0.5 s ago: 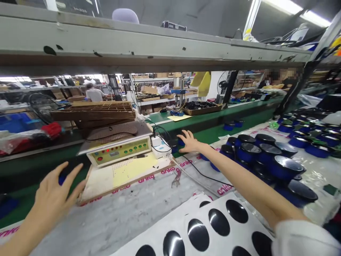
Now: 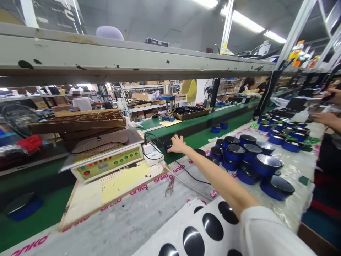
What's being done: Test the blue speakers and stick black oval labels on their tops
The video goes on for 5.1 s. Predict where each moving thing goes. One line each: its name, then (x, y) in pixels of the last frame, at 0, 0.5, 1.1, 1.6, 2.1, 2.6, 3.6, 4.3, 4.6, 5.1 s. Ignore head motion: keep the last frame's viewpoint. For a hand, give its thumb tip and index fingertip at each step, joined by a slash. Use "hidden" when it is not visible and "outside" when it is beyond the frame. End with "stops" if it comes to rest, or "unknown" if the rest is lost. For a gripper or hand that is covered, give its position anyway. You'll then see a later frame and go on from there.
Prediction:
blue speaker with black top: (168, 145) (244, 185) (245, 188) (244, 194) (125, 239) (118, 234) (145, 239) (135, 252) (80, 227) (54, 255)
blue speaker with black top: hidden (211, 164) (211, 164) (211, 164) (211, 164) (211, 164) (211, 164) (211, 164) (211, 164) (165, 201)
black test cable: (189, 174) (189, 174) (194, 177) (192, 176) (169, 180) (166, 182) (172, 186) (178, 200) (181, 196) (181, 187)
right hand: (170, 144)/(171, 139) (240, 191)/(242, 177) (208, 145)/(208, 139) (219, 134)/(215, 133) (151, 240)/(150, 252) (155, 222)/(146, 230) (166, 240)/(159, 255) outside (191, 196)/(191, 202) (160, 201)/(180, 198)

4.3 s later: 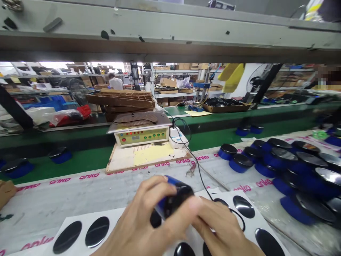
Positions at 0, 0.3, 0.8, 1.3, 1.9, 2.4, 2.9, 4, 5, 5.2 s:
blue speaker with black top: (176, 198) (125, 173) (114, 182) stops
blue speaker with black top: (241, 163) (241, 163) (190, 179) (152, 194) (164, 202) (169, 203) (141, 182) (134, 186) stops
blue speaker with black top: (228, 151) (228, 151) (228, 151) (228, 151) (228, 151) (228, 151) (228, 151) (163, 187) (174, 195) (175, 208)
black test cable: (202, 181) (204, 180) (209, 171) (195, 163) (198, 168) (197, 171) (214, 189) (197, 160) (200, 170) (204, 174)
left hand: (174, 213)/(191, 201) (135, 183)/(129, 160) (184, 228)/(165, 163) (141, 182)/(154, 173) (175, 227)/(167, 178) (169, 222)/(187, 221) (141, 190)/(150, 174) (155, 169)/(165, 166) (168, 220)/(185, 217) (173, 210)/(184, 187)
right hand: (193, 214)/(187, 220) (220, 181)/(217, 187) (195, 173)/(213, 177) (183, 201)/(171, 199) (182, 201)/(173, 206) (187, 209)/(175, 208) (230, 157)/(237, 171) (192, 184)/(190, 197) (191, 206)/(176, 202) (194, 216)/(186, 215)

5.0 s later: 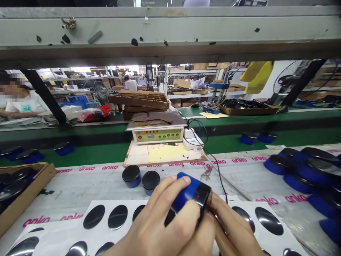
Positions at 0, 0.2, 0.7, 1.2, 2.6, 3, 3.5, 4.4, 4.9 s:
blue speaker with black top: (192, 196) (199, 208) (173, 176) (171, 174) stops
blue speaker with black top: hidden hidden outside (215, 196) (207, 211) (201, 207) (182, 171) hidden hidden
blue speaker with black top: hidden hidden hidden (284, 164) (284, 164) (284, 164) (284, 164) (198, 171) (183, 178)
black test cable: (220, 174) (228, 179) (258, 207) (238, 172) (227, 180) (226, 181) (236, 180) (246, 171) (225, 162)
left hand: (191, 218)/(208, 217) (194, 209)/(206, 189) (174, 182)/(172, 165) (212, 178)/(228, 186) (205, 234)/(233, 240) (196, 218)/(216, 228) (191, 183)/(197, 164) (197, 144)/(220, 160) (192, 165)/(192, 165)
right hand: (213, 208)/(197, 203) (215, 219)/(205, 217) (340, 216)/outside (245, 196)/(245, 199) (215, 220)/(195, 205) (225, 221)/(205, 207) (259, 179)/(255, 184) (233, 154)/(240, 170) (223, 183)/(222, 190)

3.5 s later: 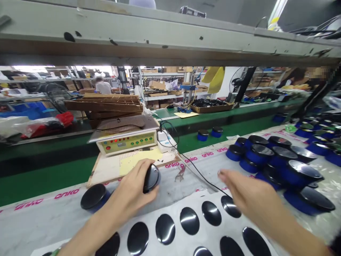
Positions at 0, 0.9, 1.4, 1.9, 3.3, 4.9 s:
blue speaker with black top: (235, 152) (167, 174) (150, 187) (165, 197) (175, 237) (165, 214)
black test cable: (201, 175) (196, 172) (178, 167) (187, 172) (188, 180) hidden
left hand: (160, 189)/(165, 167) (155, 151)/(180, 162) (140, 179)/(151, 175) (170, 231)/(177, 208) (155, 243)/(179, 213) (164, 230)/(173, 194)
right hand: (218, 170)/(216, 175) (184, 157)/(193, 171) (175, 190)/(176, 198) (180, 207)/(176, 216) outside/(189, 243) unknown

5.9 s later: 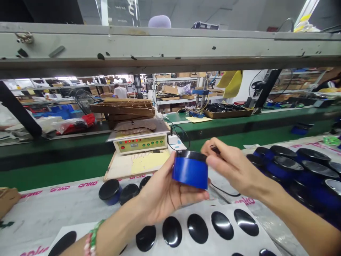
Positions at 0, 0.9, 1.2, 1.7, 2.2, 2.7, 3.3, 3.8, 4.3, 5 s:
blue speaker with black top: (129, 194) (129, 194) (129, 194) (129, 194) (129, 197) (129, 199) (122, 205) (121, 206) (89, 214) (34, 209)
blue speaker with black top: (145, 183) (145, 183) (145, 183) (145, 183) (145, 183) (145, 183) (144, 176) (140, 179) (143, 181) (145, 184)
blue speaker with black top: (190, 169) (156, 203) (169, 208) (170, 207) (138, 191) (174, 210) stops
black test cable: (224, 192) (192, 176) (192, 173) (193, 176) (200, 186) (212, 207) (181, 205) (186, 176) (162, 182) (186, 173)
left hand: (176, 150)/(205, 166) (183, 236)/(161, 172) (176, 224)/(179, 219) (171, 219)/(177, 212) (148, 212)/(150, 184) (146, 213)/(147, 179) (135, 214)/(132, 183) (130, 222)/(130, 190) (121, 214)/(116, 178) (59, 202)/(49, 194)
right hand: (205, 159)/(215, 163) (186, 200)/(176, 203) (187, 207)/(174, 208) (187, 206)/(181, 217) (218, 219)/(213, 220) (182, 178)/(192, 175) (141, 186)/(144, 176) (143, 187)/(142, 182) (115, 200)/(116, 186) (143, 187)/(151, 179)

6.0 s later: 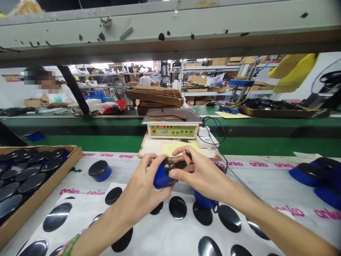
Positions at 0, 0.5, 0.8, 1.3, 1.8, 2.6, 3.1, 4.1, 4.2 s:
blue speaker with black top: (166, 173) (148, 170) (138, 169) (125, 167) stops
blue speaker with black top: (206, 198) (206, 198) (205, 191) (163, 150) (165, 164) stops
blue speaker with black top: hidden outside outside (301, 182) (217, 176) (206, 178) (216, 191) (198, 183) (202, 183)
black test cable: (226, 166) (267, 211) (290, 203) (280, 195) (264, 207) (244, 167) (247, 173) (267, 194) (267, 194)
right hand: (175, 165)/(181, 157) outside outside (314, 186)/(334, 192) (244, 175)/(250, 181) (228, 188)/(220, 194) (229, 201)/(224, 205) outside outside

